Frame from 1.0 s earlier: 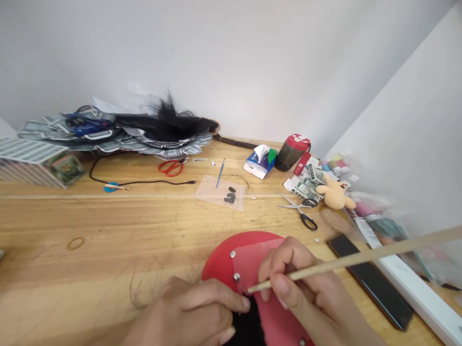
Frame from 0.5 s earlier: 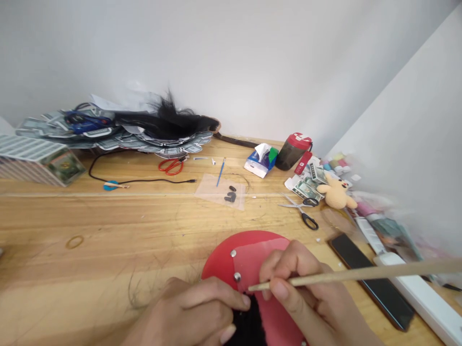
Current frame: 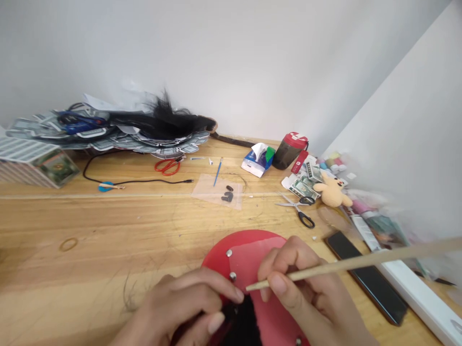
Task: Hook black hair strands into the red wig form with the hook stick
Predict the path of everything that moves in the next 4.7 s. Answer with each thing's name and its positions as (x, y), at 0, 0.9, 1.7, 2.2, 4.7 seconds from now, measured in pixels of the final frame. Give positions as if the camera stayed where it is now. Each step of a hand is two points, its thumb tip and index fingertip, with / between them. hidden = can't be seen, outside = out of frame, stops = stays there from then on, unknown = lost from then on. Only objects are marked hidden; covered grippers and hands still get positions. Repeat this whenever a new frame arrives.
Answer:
long wooden hook stick: (354, 262) (370, 287) (362, 291) (359, 284) (335, 269)
left hand: (221, 301)/(226, 324) (209, 270)/(210, 298) (215, 271)/(216, 295) (209, 263)/(213, 292) unknown
right hand: (268, 268)/(270, 291) (261, 275)/(278, 311) (257, 278)/(266, 305) (257, 279)/(268, 302) (258, 279)/(264, 300)

